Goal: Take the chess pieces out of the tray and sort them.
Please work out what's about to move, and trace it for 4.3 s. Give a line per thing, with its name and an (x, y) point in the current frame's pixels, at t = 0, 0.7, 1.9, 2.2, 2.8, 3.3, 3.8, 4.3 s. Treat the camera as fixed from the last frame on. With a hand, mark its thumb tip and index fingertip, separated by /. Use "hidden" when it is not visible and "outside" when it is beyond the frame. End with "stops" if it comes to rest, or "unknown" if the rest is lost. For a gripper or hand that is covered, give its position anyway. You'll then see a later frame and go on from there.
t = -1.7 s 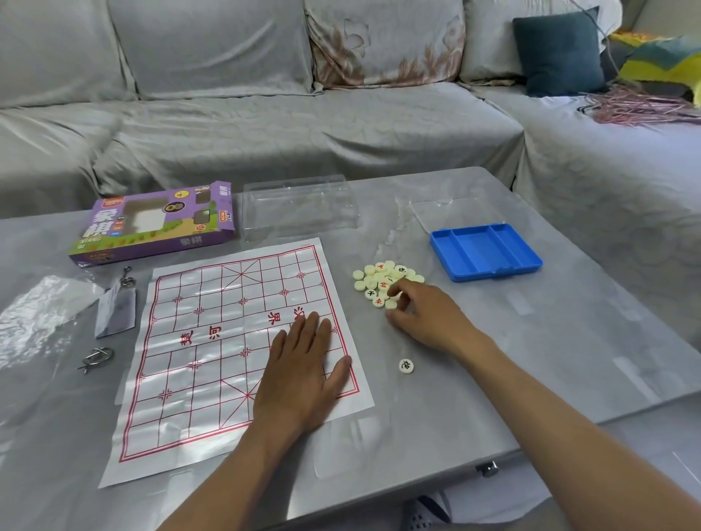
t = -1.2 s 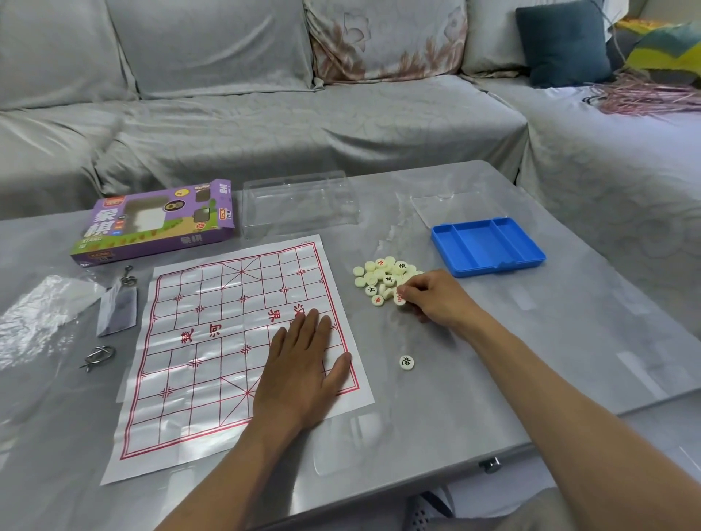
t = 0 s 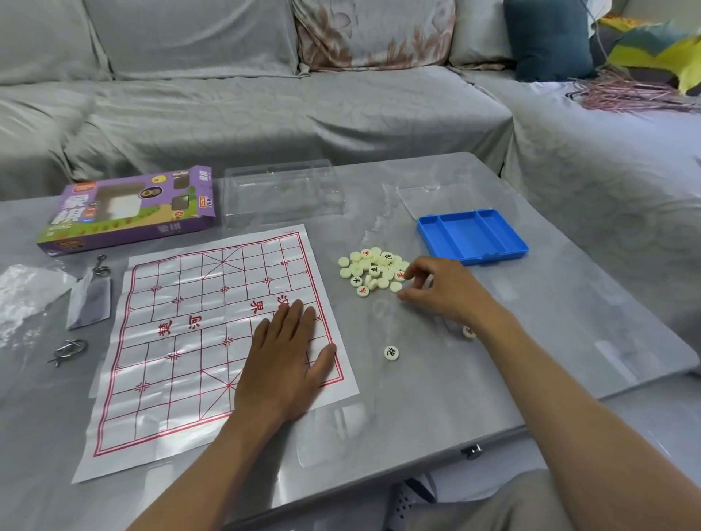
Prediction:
cream chess piece with red character: (395, 287) (456, 311) (462, 319) stops
cream chess piece with red character: (363, 290) (363, 290) (371, 296) (385, 314) (458, 295) (451, 310) stops
cream chess piece with red character: (400, 275) (400, 275) (400, 275) (400, 275) (400, 275) (400, 275) (388, 278) (422, 295)
right hand: (398, 295)/(405, 284) (456, 307)/(461, 315) (367, 299)/(366, 296) (414, 299)/(415, 291) (452, 300)/(458, 294) (428, 284)/(441, 285) (389, 275)/(387, 280) (420, 291)/(419, 293)

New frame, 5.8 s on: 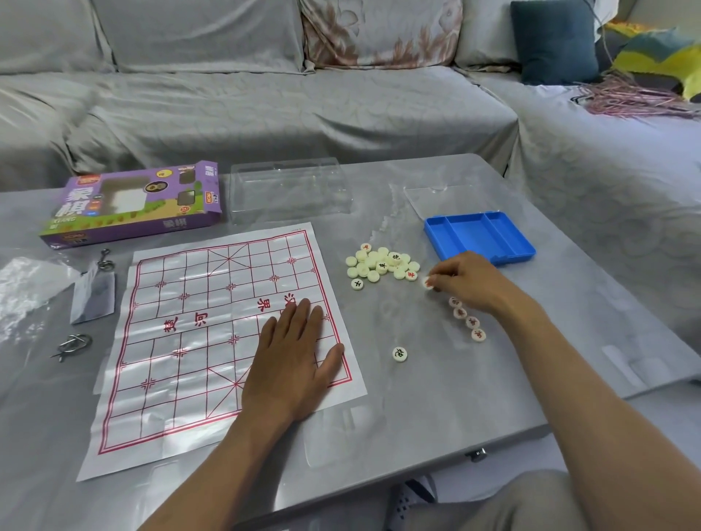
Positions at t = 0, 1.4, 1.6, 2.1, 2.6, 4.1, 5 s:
cream chess piece with red character: (427, 282) hidden hidden (476, 310) stops
cream chess piece with red character: (411, 275) (408, 271) (438, 275) (470, 299) hidden (467, 299) (467, 299)
cream chess piece with red character: hidden hidden hidden (376, 277) (376, 277) (373, 274) (393, 295)
right hand: (433, 276)/(429, 280) (410, 272)/(413, 272) (442, 278)/(444, 272) (465, 297)/(476, 296) (432, 283)/(434, 272) (374, 278)/(369, 262) (400, 290)/(389, 289)

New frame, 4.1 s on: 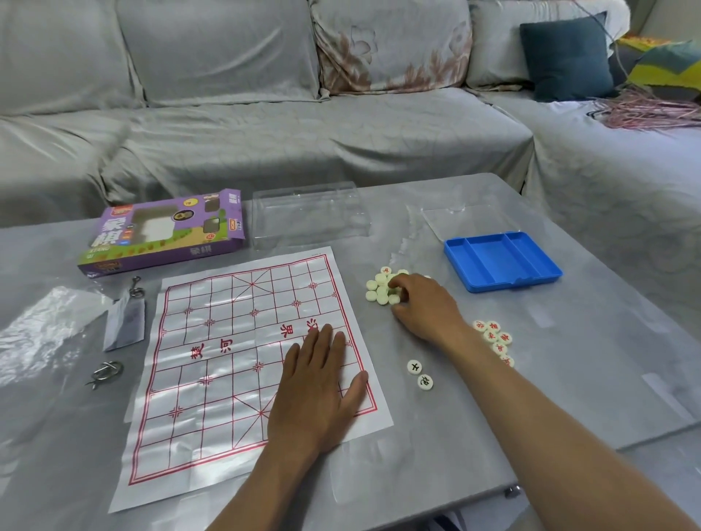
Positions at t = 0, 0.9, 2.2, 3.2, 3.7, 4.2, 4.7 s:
cream chess piece with red character: (394, 299) (415, 321) (517, 353) hidden hidden hidden hidden
cream chess piece with black character: hidden hidden (418, 282) (414, 285) (402, 356) (404, 350) (404, 350)
cream chess piece with black character: hidden hidden hidden hidden hidden (404, 287) (396, 309)
right hand: (396, 302)/(389, 286) (422, 314)/(411, 314) (510, 335)/(513, 334) (421, 284)/(411, 282) (394, 353)/(403, 347) (410, 292)/(399, 273) (395, 313)/(397, 308)

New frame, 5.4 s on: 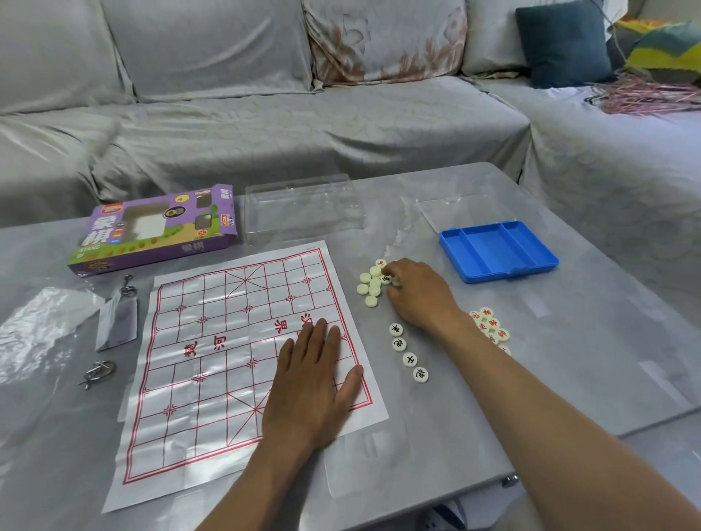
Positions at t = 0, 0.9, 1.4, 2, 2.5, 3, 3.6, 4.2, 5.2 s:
cream chess piece with black character: (388, 278) (403, 301) (410, 323) stops
cream chess piece with red character: hidden hidden (413, 287) (426, 279) (520, 337) (507, 348) stops
cream chess piece with black character: hidden hidden hidden hidden (433, 279) (433, 279) (432, 286) (413, 338) (411, 335)
right hand: (392, 284)/(385, 274) (403, 308)/(401, 300) (422, 291)/(422, 285) (431, 271)/(427, 284) (521, 329)/(529, 343) (498, 308)/(506, 316) (440, 280)/(430, 275) (422, 331)/(413, 329) (402, 279)/(408, 286)

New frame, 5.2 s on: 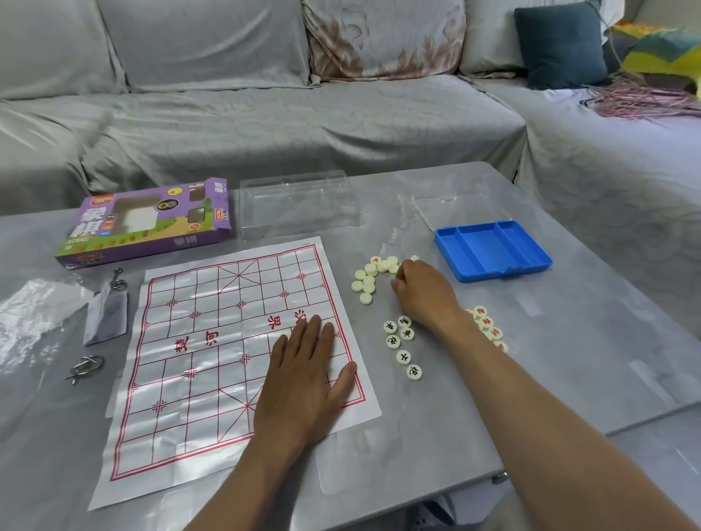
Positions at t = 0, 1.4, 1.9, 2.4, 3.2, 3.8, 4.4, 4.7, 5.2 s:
cream chess piece with black character: (398, 279) (409, 346) stops
cream chess piece with red character: hidden (416, 275) (415, 286) (501, 286) (457, 323) stops
cream chess piece with black character: hidden (405, 266) (405, 266) (405, 266) (405, 266) (410, 275) (414, 352) (415, 359) (415, 359)
right hand: (397, 276)/(403, 283) (414, 276)/(414, 272) (413, 277)/(417, 283) (502, 271)/(499, 285) (452, 297)/(455, 302) (410, 274)/(405, 264) (406, 353)/(423, 345) (406, 313)/(404, 315) (422, 277)/(412, 263)

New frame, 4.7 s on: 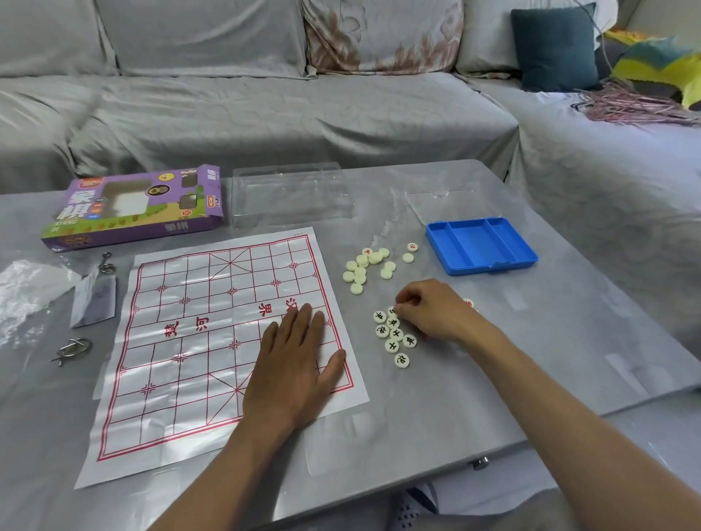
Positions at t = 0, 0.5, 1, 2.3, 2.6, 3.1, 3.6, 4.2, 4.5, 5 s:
cream chess piece with black character: (386, 274) (386, 274) (395, 274) (410, 362) stops
cream chess piece with red character: (390, 266) (390, 266) hidden (397, 278) (400, 282) (453, 310) (452, 310) (450, 310) (450, 310) hidden
cream chess piece with black character: (356, 288) (356, 288) (356, 288) (356, 288) (356, 288) (356, 288) (356, 288) (358, 269) (413, 289) (402, 311)
right hand: (395, 304)/(394, 306) (412, 269)/(403, 255) (395, 274)/(390, 274) (398, 277)/(392, 276) (403, 274)/(399, 285) (443, 307)/(440, 314) (414, 283)/(414, 286) (363, 267)/(357, 267) (415, 282)/(408, 279) (405, 300)/(398, 300)

